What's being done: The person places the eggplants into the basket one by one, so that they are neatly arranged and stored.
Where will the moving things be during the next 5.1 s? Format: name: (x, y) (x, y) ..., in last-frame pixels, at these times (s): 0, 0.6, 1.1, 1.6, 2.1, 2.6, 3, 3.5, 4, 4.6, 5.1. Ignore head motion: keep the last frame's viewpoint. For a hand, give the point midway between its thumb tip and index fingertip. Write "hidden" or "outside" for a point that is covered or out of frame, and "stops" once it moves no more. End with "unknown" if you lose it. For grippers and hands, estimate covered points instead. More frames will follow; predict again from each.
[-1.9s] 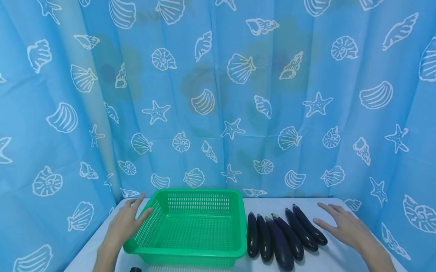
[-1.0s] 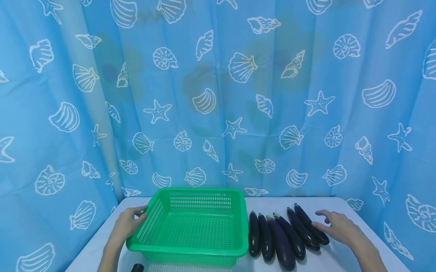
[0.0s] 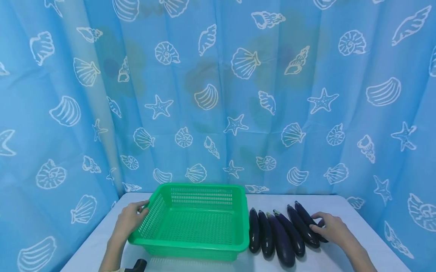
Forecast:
dark purple eggplant: (311, 222) (313, 224) (316, 225) (315, 225) (316, 226) (319, 227) (320, 226) (320, 222) (314, 218) (309, 215) (306, 213)
right hand: (311, 220) (313, 222) (315, 223) (315, 223) (313, 221) (312, 222) (312, 220) (312, 215) (308, 211) (304, 208) (301, 206)

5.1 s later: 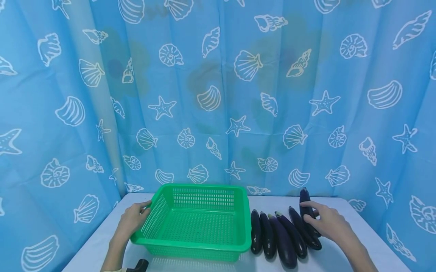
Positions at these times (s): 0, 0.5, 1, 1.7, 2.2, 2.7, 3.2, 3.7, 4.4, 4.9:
dark purple eggplant: (308, 214) (305, 212) (296, 212) (277, 211) (266, 210) (258, 209) (250, 209) (243, 209) (237, 209) (228, 210)
right hand: (303, 207) (300, 207) (292, 207) (274, 207) (264, 206) (255, 206) (246, 205) (239, 204) (233, 204) (225, 204)

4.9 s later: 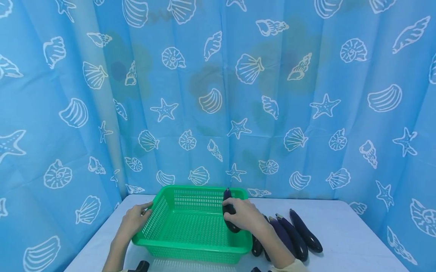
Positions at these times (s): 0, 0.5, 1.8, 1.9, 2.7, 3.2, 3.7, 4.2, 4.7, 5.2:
dark purple eggplant: (230, 212) (221, 216) (212, 221) (211, 222) (209, 229) stops
right hand: (226, 206) (218, 210) (209, 215) (209, 216) (206, 222) (207, 224) (207, 224) (209, 221) (216, 215) (224, 207)

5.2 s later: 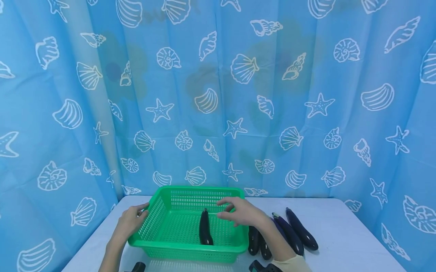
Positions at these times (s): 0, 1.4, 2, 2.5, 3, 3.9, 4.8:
right hand: (220, 207) (255, 204) (268, 209) (274, 211) (276, 213) (289, 212) (297, 219)

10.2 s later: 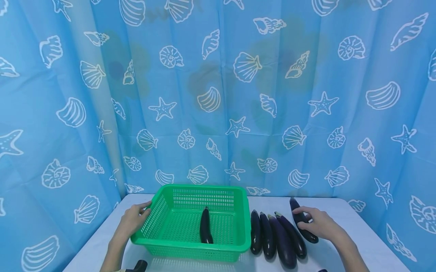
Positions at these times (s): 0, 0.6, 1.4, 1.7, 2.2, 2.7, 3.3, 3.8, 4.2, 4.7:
dark purple eggplant: (302, 221) (299, 220) (293, 218) (291, 217) (287, 216) (282, 217) (276, 216) (268, 215) (260, 211) (248, 208)
right hand: (295, 215) (292, 213) (287, 212) (285, 212) (282, 212) (276, 212) (271, 211) (264, 210) (256, 206) (245, 202)

